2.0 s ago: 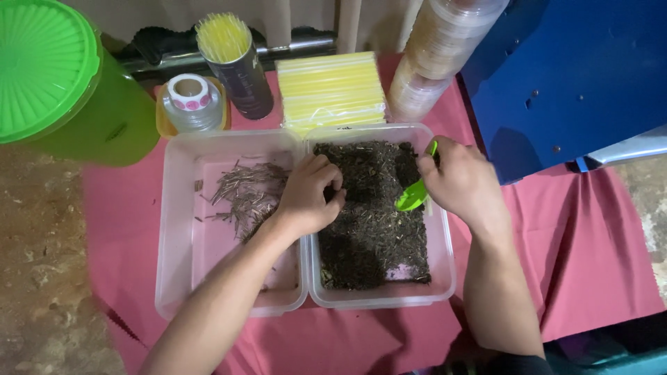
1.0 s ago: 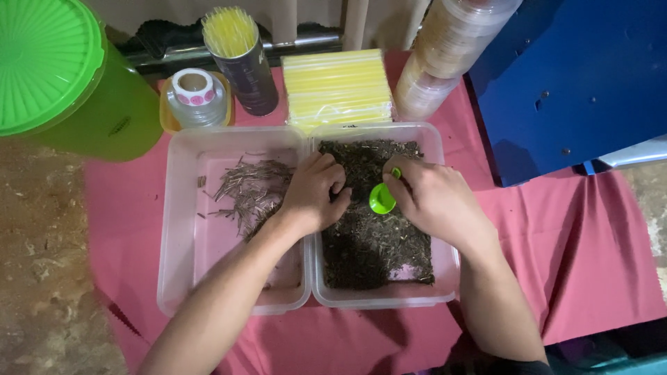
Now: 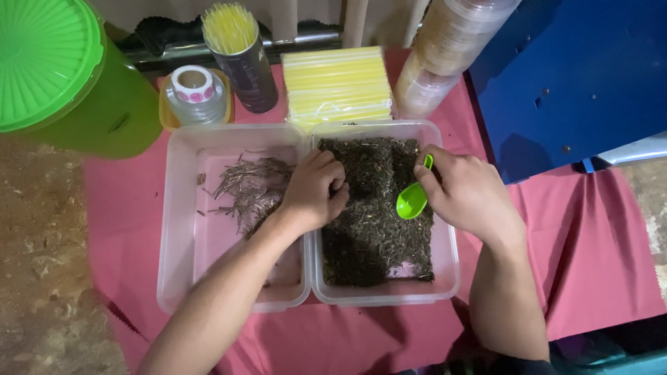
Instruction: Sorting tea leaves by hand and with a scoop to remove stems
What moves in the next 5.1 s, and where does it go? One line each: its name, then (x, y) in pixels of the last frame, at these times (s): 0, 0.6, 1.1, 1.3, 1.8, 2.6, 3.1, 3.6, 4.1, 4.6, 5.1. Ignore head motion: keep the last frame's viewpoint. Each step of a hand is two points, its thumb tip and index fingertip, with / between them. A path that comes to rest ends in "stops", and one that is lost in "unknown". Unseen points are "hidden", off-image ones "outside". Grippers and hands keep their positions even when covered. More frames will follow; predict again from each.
green plastic scoop: (415, 196) (405, 200) (389, 188) (377, 190) (373, 192) (402, 174) (406, 176) (407, 175) (376, 176) (362, 188) (392, 189)
left hand: (345, 180)/(334, 189) (348, 182)/(335, 189) (352, 179)/(337, 195) (362, 199)/(344, 203) (359, 198)/(350, 198) (340, 178)/(337, 182) (267, 211)/(265, 211) (293, 196)/(285, 210) (342, 181)/(341, 187) (337, 180)/(338, 183) (338, 179)/(342, 181)
right hand: (421, 173)/(427, 175) (407, 171)/(410, 176) (406, 158)/(398, 169) (389, 163)/(386, 171) (383, 170)/(378, 172) (410, 161)/(410, 158) (427, 155)/(421, 154) (426, 152)/(421, 154) (381, 181)/(375, 179) (379, 190)/(368, 188) (397, 181)/(393, 181)

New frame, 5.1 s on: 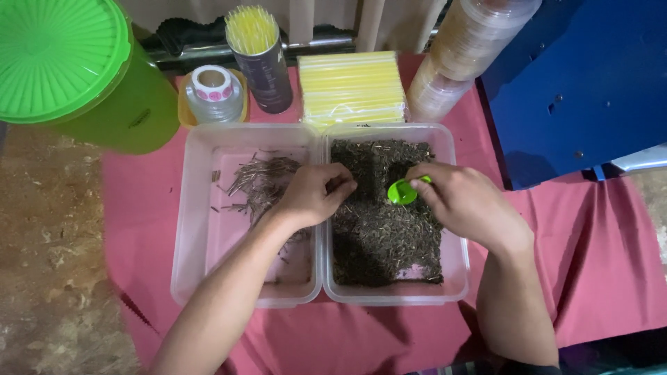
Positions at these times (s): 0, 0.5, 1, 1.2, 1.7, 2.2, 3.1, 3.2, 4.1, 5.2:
green plastic scoop: (405, 190) (405, 182) (406, 179) (405, 177) (411, 165) (391, 179) (385, 190) (399, 188) (410, 180) (437, 236)
left hand: (351, 179)/(354, 181) (346, 213)/(347, 203) (353, 209)/(348, 206) (355, 205)/(350, 202) (346, 185)/(346, 193) (283, 208)/(273, 223) (332, 198)/(331, 187) (332, 200)/(331, 188) (330, 203)/(336, 193) (329, 203)/(337, 196)
right hand: (411, 181)/(407, 182) (413, 179)/(407, 176) (417, 176)/(410, 171) (419, 175)/(411, 170) (426, 167)/(417, 157) (408, 184)/(401, 174) (399, 196)/(384, 193) (414, 196)/(400, 193) (418, 174)/(426, 186) (438, 191)/(442, 199)

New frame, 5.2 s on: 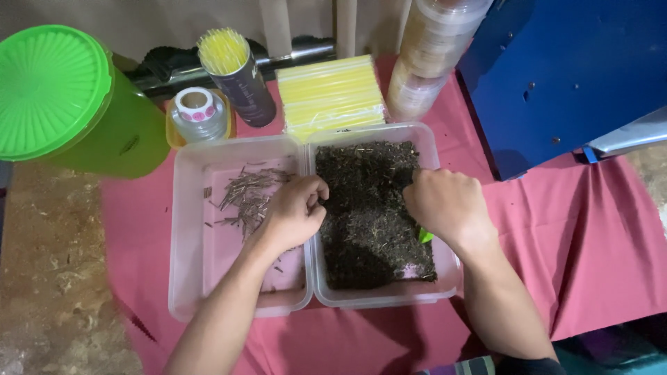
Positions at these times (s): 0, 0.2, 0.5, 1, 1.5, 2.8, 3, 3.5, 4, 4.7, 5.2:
green plastic scoop: (425, 233) (407, 240) (387, 200) (412, 227) (385, 179) (399, 191) (405, 187) (417, 184) (402, 180) (402, 189) (409, 213)
left hand: (316, 209)/(323, 201) (316, 208)/(323, 200) (318, 211)/(324, 200) (317, 208)/(324, 201) (319, 211)/(324, 200) (330, 221)/(327, 215) (331, 217)/(329, 211) (329, 201)/(326, 204) (330, 216)/(326, 210) (325, 207)/(325, 202) (263, 221)/(261, 233)
right hand: (421, 188)/(427, 196) (390, 201)/(397, 209) (393, 175)/(397, 183) (403, 184)/(409, 190) (390, 175)/(391, 168) (411, 178)/(410, 178) (421, 175)/(419, 175) (435, 165)/(429, 171) (417, 166)/(417, 166) (412, 175)/(413, 174) (414, 192)/(419, 197)

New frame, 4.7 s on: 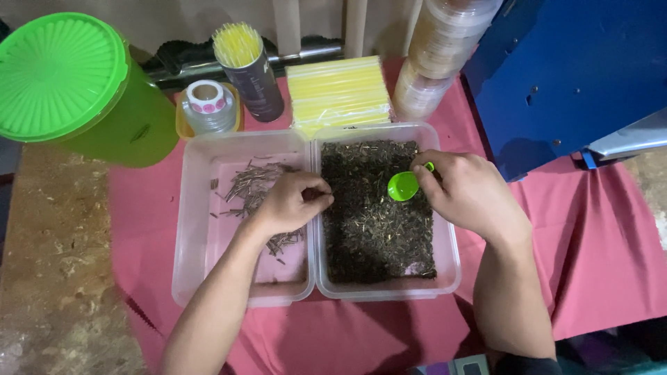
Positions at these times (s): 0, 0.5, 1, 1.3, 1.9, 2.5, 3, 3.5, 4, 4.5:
green plastic scoop: (406, 184) (413, 208) (370, 216) (386, 188) (394, 189) (389, 201) (382, 179) (355, 179) (377, 196) (385, 190)
left hand: (330, 201)/(330, 196) (269, 213)/(266, 224) (339, 203)/(333, 202) (334, 185)/(329, 193) (336, 188)/(330, 193) stops
right hand: (417, 171)/(418, 170) (418, 187)/(423, 193) (382, 201)/(381, 211) (394, 178)/(396, 177) (407, 172)/(409, 174) (399, 176)/(405, 182) (398, 164)/(394, 161) (375, 184)/(366, 183) (381, 189)/(378, 189) (389, 185)/(392, 187)

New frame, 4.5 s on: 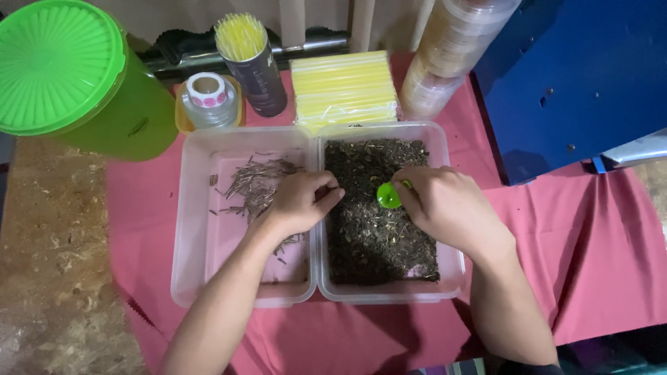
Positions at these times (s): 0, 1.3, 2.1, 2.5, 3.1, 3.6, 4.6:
green plastic scoop: (391, 194) (362, 186) (396, 170) (374, 189) (368, 206) (403, 187) (404, 198)
left hand: (341, 191)/(336, 192) (347, 197)/(341, 197) (316, 190)/(310, 204) (294, 208)/(291, 212) (346, 184)/(344, 193) (346, 184)/(345, 187) (337, 170)/(341, 179)
right hand: (396, 188)/(398, 190) (380, 179)/(372, 175) (415, 169)/(408, 159) (392, 185)/(383, 181) (375, 195)/(372, 189) (414, 176)/(416, 171) (413, 177)/(418, 180)

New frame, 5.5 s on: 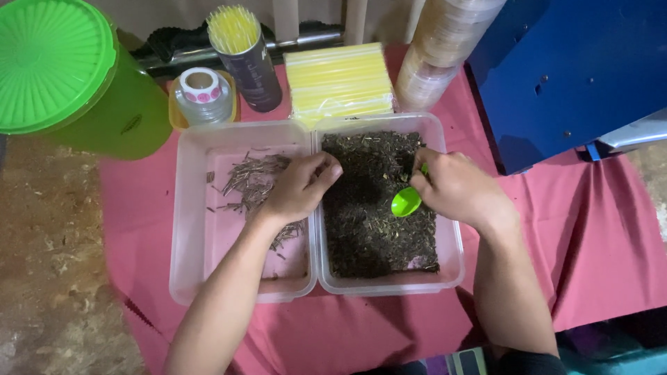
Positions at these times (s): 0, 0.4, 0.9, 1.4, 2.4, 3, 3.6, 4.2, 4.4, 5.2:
green plastic scoop: (409, 199) (397, 184) (387, 227) (384, 173) (401, 178) (411, 180) (392, 180) (406, 187) (398, 186) (387, 181)
left hand: (338, 165)/(340, 172) (335, 161)/(340, 172) (336, 163)/(342, 172) (339, 166)/(341, 171) (346, 190)/(344, 182) (341, 174)/(344, 171) (340, 170)/(342, 171) (339, 169)/(342, 171) (337, 168)/(340, 171) (346, 184)/(347, 181)
right hand: (414, 176)/(416, 178) (409, 164)/(415, 165) (383, 194)/(383, 205) (396, 169)/(396, 165) (418, 164)/(419, 160) (422, 162)/(428, 164) (404, 159)/(403, 162) (418, 164)/(422, 160) (415, 163)/(415, 162) (398, 158)/(393, 160)

